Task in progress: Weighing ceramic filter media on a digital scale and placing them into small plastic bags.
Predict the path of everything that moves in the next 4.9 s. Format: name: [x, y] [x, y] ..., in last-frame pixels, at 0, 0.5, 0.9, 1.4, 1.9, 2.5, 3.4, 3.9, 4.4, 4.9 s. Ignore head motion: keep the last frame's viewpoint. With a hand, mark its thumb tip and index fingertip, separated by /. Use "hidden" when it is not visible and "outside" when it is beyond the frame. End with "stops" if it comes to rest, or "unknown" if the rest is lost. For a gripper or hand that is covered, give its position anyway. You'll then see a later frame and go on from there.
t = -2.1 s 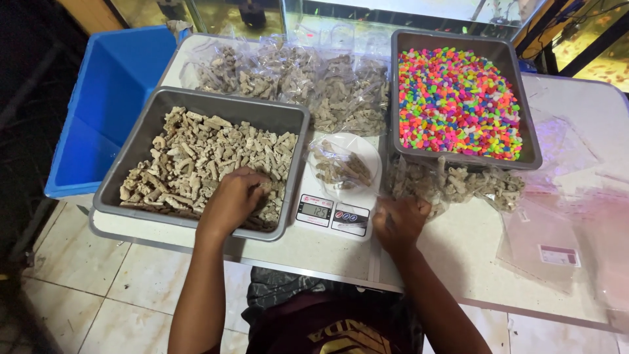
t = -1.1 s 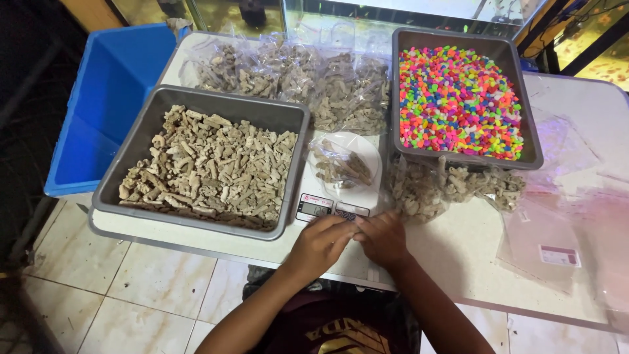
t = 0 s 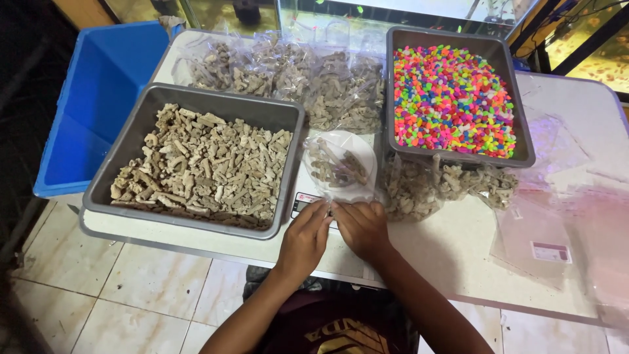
right hand: [338, 212]/[332, 207] [353, 204]/[351, 200] [349, 199]/[340, 192] [352, 199]/[348, 196] [334, 236]/[342, 219] [334, 225]/[338, 218] [352, 212]/[343, 200] [354, 205]/[345, 201] [348, 204]/[346, 203] [349, 206]/[345, 206]

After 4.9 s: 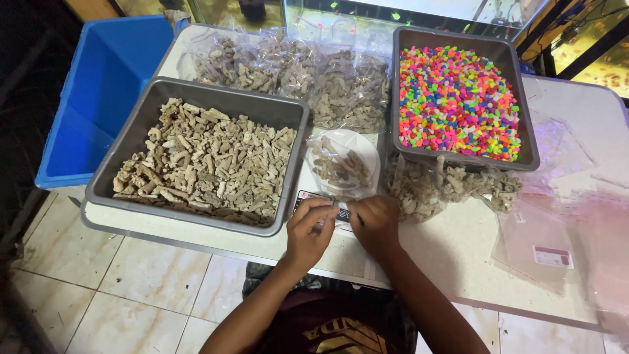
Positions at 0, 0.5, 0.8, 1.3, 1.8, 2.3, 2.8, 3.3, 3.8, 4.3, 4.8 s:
left hand: [333, 211]/[338, 210] [332, 213]/[338, 210] [333, 212]/[339, 209] [332, 211]/[337, 208] [331, 211]/[337, 208] [345, 224]/[344, 220] [278, 206]/[269, 198] [262, 210]/[259, 201] [266, 209]/[266, 204] [271, 205]/[271, 201] [270, 210]/[270, 206]
right hand: [352, 206]/[347, 206] [345, 210]/[344, 202] [349, 208]/[347, 201] [347, 209]/[345, 199] [349, 207]/[348, 198] [363, 210]/[362, 206] stops

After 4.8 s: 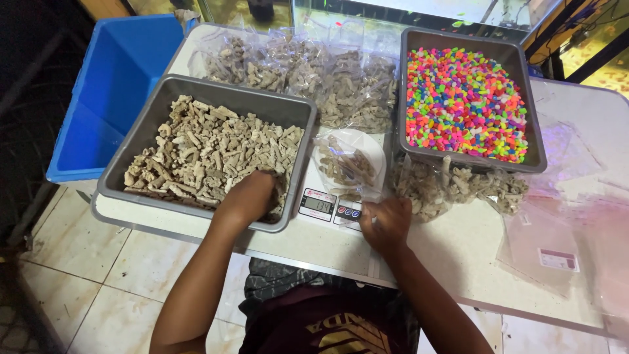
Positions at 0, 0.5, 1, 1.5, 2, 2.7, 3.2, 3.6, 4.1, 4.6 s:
clear plastic bag of ceramic media: [347, 167] [347, 166] [347, 168] [349, 168] [346, 167] [346, 167] [347, 166] [348, 167] [349, 165] [360, 139]
beige ceramic media piece: hidden hidden hidden [299, 189] [356, 223] hidden hidden hidden hidden hidden
left hand: [275, 206]/[275, 203] [275, 205]/[275, 203] [275, 200]/[281, 197] [294, 189]/[303, 184] [355, 225]/[364, 214] [351, 216]/[342, 198] [339, 208]/[341, 203] [335, 206]/[343, 210] [332, 183]/[343, 171] [334, 137]/[339, 128]
right hand: [368, 208]/[365, 207] [368, 207]/[366, 206] [370, 209]/[368, 207] [376, 214]/[375, 208] [359, 222]/[356, 219] [364, 200]/[368, 199] [369, 202]/[386, 192] [378, 204]/[380, 205] [383, 180]/[383, 185] [399, 123]/[398, 112]

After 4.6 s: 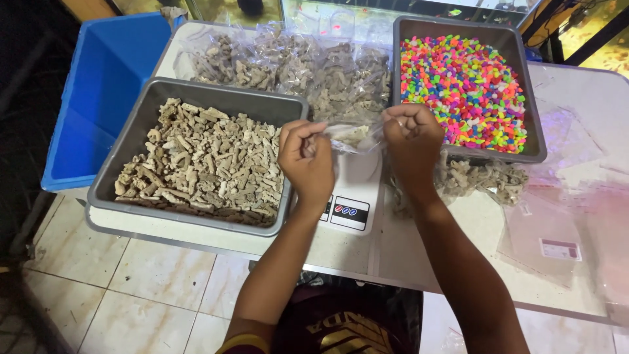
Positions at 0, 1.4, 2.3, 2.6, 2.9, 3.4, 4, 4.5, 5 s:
clear plastic bag of ceramic media: [352, 138] [358, 166] stops
left hand: [325, 137]/[330, 128] [316, 180]/[321, 171] [254, 209]/[258, 195] [254, 206]/[256, 190] [247, 202]/[246, 177] [253, 198]/[251, 172] [261, 193]/[257, 179] [261, 198]/[267, 185] [266, 195]/[273, 189]
right hand: [392, 118]/[390, 107] [383, 230]/[393, 200] [404, 232]/[406, 200] [408, 228]/[408, 196] [404, 227]/[402, 197] [404, 224]/[401, 199] [404, 222]/[400, 197] [405, 223]/[398, 195] [402, 227]/[399, 197]

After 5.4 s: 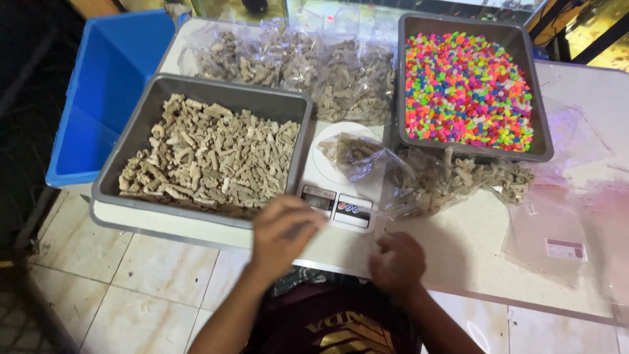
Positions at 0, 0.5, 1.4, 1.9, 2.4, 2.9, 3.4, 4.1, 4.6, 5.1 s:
clear plastic bag of ceramic media: [364, 160] [364, 160] [364, 160] [365, 162] [358, 162] [346, 155] stops
beige ceramic media piece: [322, 219] [399, 221] [436, 203] hidden hidden hidden hidden hidden hidden hidden
beige ceramic media piece: hidden hidden hidden hidden hidden hidden hidden hidden [255, 179] [325, 212]
left hand: [323, 222]/[322, 218] [319, 232]/[317, 225] [256, 195]/[259, 167] [255, 203]/[257, 174] [255, 201]/[257, 173] [253, 198]/[254, 173] [253, 198]/[257, 192] [255, 202]/[256, 194] [258, 191]/[260, 186] [318, 214]/[328, 205]
right hand: [375, 249]/[377, 253] [406, 225]/[402, 229] [456, 203]/[452, 210] [414, 196]/[412, 207] [378, 194]/[384, 180] [368, 198]/[362, 187] [382, 202]/[380, 195] [382, 200]/[378, 192] [383, 200]/[379, 193] [361, 229]/[354, 236]

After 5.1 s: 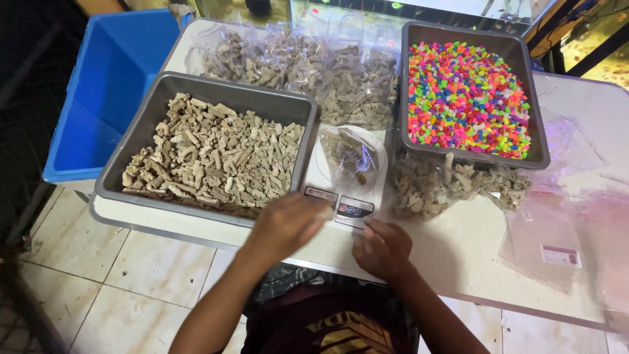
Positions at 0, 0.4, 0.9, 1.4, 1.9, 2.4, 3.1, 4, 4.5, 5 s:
beige ceramic media piece: [327, 212] [347, 235] hidden hidden hidden hidden hidden hidden hidden hidden
beige ceramic media piece: hidden hidden hidden hidden hidden hidden hidden hidden [249, 120] [345, 238]
left hand: [321, 215]/[331, 206] [341, 231]/[355, 212] [331, 223]/[356, 214] [325, 213]/[321, 202] [312, 204]/[302, 180] [312, 203]/[299, 180] [308, 208]/[302, 179] [223, 115]/[218, 109] [245, 126]/[241, 125] [337, 242]/[340, 233]
right hand: [362, 231]/[354, 238] [348, 244]/[348, 234] [352, 237]/[352, 232] [355, 184]/[351, 185] [407, 200]/[407, 209] [399, 199]/[394, 203] [379, 197]/[381, 200] [385, 197]/[384, 201] [387, 195]/[385, 207] [356, 256]/[359, 243]

